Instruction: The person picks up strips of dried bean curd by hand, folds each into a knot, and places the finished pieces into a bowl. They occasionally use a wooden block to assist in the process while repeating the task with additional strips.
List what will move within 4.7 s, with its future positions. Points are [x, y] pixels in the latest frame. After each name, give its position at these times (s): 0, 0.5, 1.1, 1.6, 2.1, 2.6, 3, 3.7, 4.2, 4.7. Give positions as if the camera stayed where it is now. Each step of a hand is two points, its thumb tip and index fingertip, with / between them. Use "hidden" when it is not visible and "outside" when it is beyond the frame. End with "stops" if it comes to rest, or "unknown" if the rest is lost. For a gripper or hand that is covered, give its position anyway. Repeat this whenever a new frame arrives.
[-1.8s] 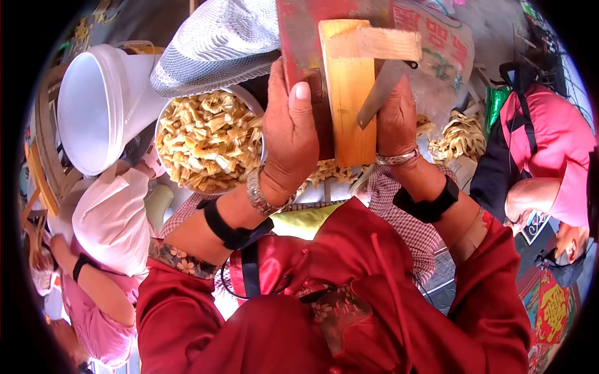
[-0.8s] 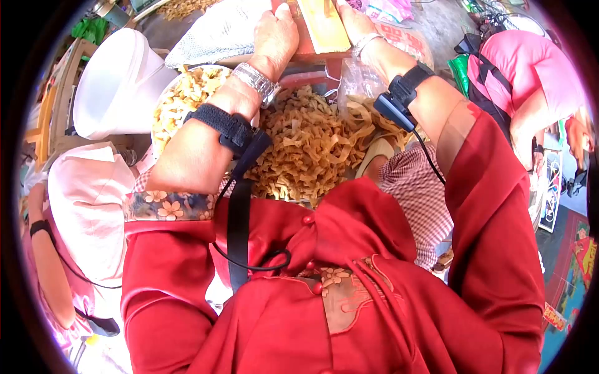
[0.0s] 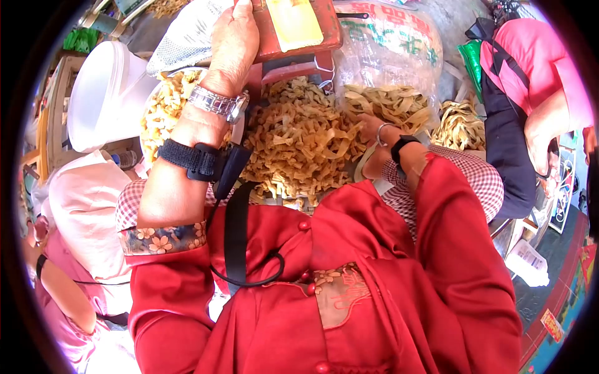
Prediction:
red stool with wooden block and blade: [292, 19] [288, 12] outside stops
long dried bean curd strip: hidden hidden [304, 145] [314, 132] [378, 118] [392, 124] [315, 96] [345, 124] [325, 127] [314, 123]
left hand: [241, 2]/[254, 8] [241, 0]/[251, 6] [280, 113]/[286, 121] [314, 127]/[324, 113] [314, 146]/[325, 141] [321, 133]/[308, 139] [293, 107]/[305, 115] [339, 141]/[341, 146] [299, 96]/[292, 77] [300, 97]/[326, 38]
right hand: [354, 126]/[352, 121] [342, 147]/[343, 149] [288, 196]/[277, 183] [325, 132]/[309, 134] [447, 78]/[441, 70] [492, 78]/[462, 79] [300, 159]/[274, 152] [386, 76]/[354, 68] [337, 89]/[340, 123] [338, 50]/[328, 74]

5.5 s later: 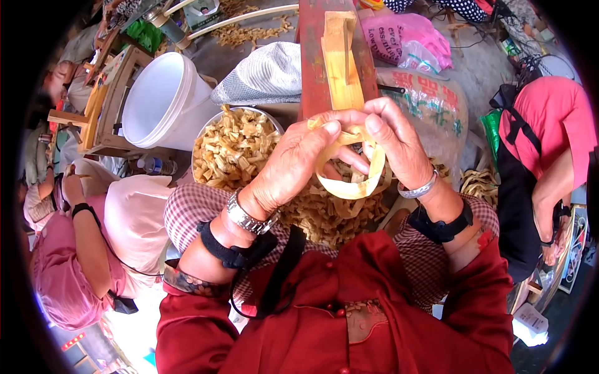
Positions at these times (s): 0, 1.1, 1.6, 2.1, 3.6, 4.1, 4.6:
long dried bean curd strip: [360, 182] [355, 179] [367, 157] [363, 162] [335, 201] [353, 160] [347, 174]
left hand: [336, 120]/[363, 119] [337, 131]/[367, 170] [331, 112]/[363, 136] [360, 138]/[353, 141] [363, 154]/[368, 168] [346, 154]/[351, 145] [346, 159]/[348, 139]
right hand: [369, 116]/[362, 117] [386, 184]/[366, 171] [393, 165]/[391, 189] [379, 157]/[367, 174] [314, 264]/[314, 251] [363, 143]/[347, 154] [358, 176]/[351, 164]

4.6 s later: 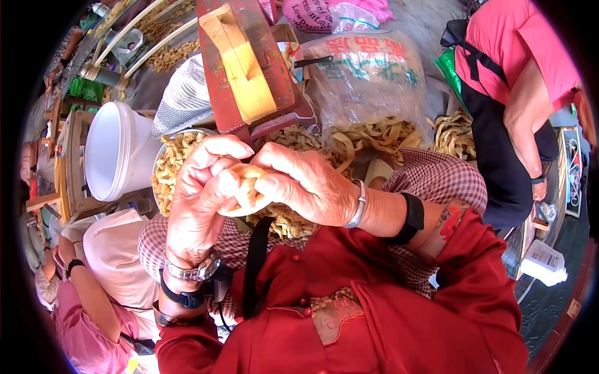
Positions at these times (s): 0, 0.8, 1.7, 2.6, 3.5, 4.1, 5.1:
long dried bean curd strip: [247, 187] [263, 183] [269, 168] [269, 53] [283, 161] [257, 178] [261, 147]
left hand: [232, 175]/[240, 147] [229, 151]/[287, 165] [261, 152]/[266, 155] [211, 50]/[216, 61] [284, 167]/[298, 168] [258, 169]/[248, 154] [175, 130]/[230, 123]
right hand: [259, 185]/[256, 171] [289, 157]/[279, 154] [279, 166]/[275, 172] [280, 52]/[293, 55] [285, 136]/[280, 141] [264, 163]/[262, 162] [303, 130]/[311, 141]

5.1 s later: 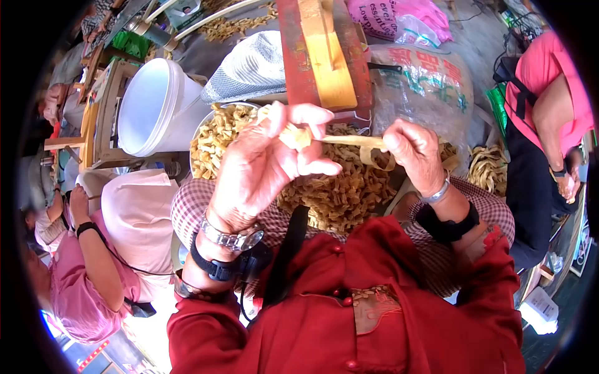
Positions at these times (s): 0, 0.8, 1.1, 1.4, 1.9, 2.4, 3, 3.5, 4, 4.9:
long dried bean curd strip: [346, 141] [341, 121] [351, 32] [372, 55] [338, 205] [346, 160] [335, 161] [334, 180] [346, 143] [350, 71]
bean curd knot: [296, 137] [257, 91] [268, 13] [262, 45] hidden hidden hidden hidden hidden hidden
bean curd knot: hidden hidden hidden hidden hidden hidden hidden hidden [302, 142] [260, 46]
left hand: [268, 100]/[324, 109] [290, 88]/[291, 94] [310, 10]/[309, 20] [284, 42]/[282, 63] [374, 172]/[370, 187] [333, 157]/[335, 147] [347, 173]/[348, 127] [327, 133]/[364, 148] [284, 103]/[328, 122] [286, 46]/[286, 59]
right hand: [384, 135]/[384, 147] [374, 127]/[377, 145] [383, 37]/[391, 52] [378, 61]/[382, 70] [302, 280]/[317, 266] [358, 134]/[340, 139] [359, 151]/[344, 154] [358, 149]/[353, 125] [371, 144]/[373, 151] [388, 78]/[391, 98]

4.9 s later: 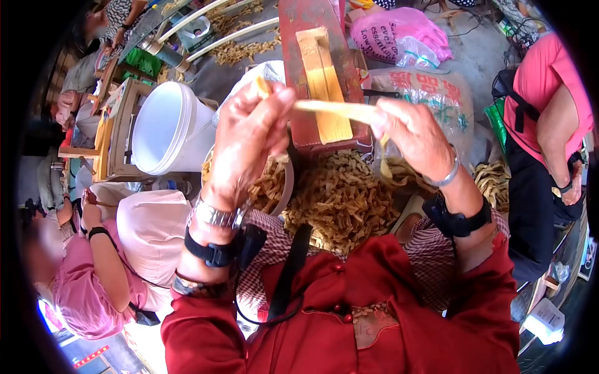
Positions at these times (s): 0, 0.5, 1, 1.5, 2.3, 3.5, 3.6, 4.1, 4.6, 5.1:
long dried bean curd strip: [342, 109] [359, 99] [341, 221] [361, 203] [337, 196] [333, 183] [331, 191] [328, 171] [351, 86] [361, 216]
bean curd knot: [264, 89] [287, 111] hidden hidden hidden hidden hidden hidden hidden hidden
left hand: [285, 89]/[286, 100] [293, 97]/[289, 116] [354, 179]/[366, 196] [355, 202]/[357, 207] [351, 207]/[352, 170] [311, 165]/[320, 171] [320, 171]/[321, 174] [284, 151]/[289, 154] [303, 72]/[300, 83] [350, 194]/[358, 225]
right hand: [376, 113]/[382, 130] [376, 109]/[365, 113] [305, 301]/[310, 286] [370, 172]/[351, 169] [357, 188]/[342, 193] [349, 191]/[344, 192] [346, 193]/[342, 191] [355, 174]/[359, 184] [361, 86]/[371, 89] [292, 290]/[299, 280]

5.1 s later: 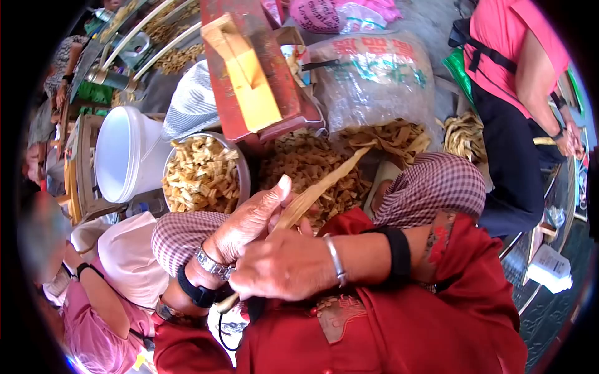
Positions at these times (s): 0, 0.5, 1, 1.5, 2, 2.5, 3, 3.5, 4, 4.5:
long dried bean curd strip: [304, 201] [274, 198] [256, 205] [261, 209] [269, 181] [259, 169] [242, 88] [268, 97] [297, 209] [270, 181]
bean curd knot: hidden hidden hidden hidden [215, 198] [206, 178] [163, 98] [209, 122] hidden hidden
left hand: [288, 179]/[308, 210] [260, 210]/[259, 200] [245, 209]/[225, 193] [293, 209]/[280, 158] [178, 177]/[231, 171] [230, 157]/[237, 161] [187, 86]/[195, 90] [222, 117]/[221, 134] [319, 178]/[326, 195] [257, 201]/[258, 193]
right hand: [246, 292]/[250, 282] [261, 176]/[256, 173] [254, 219]/[255, 191] [268, 188]/[263, 178] [300, 168]/[310, 168] [276, 179]/[278, 173] [278, 87]/[291, 94] [280, 108]/[292, 114] [260, 309]/[261, 298] [269, 161]/[261, 163]

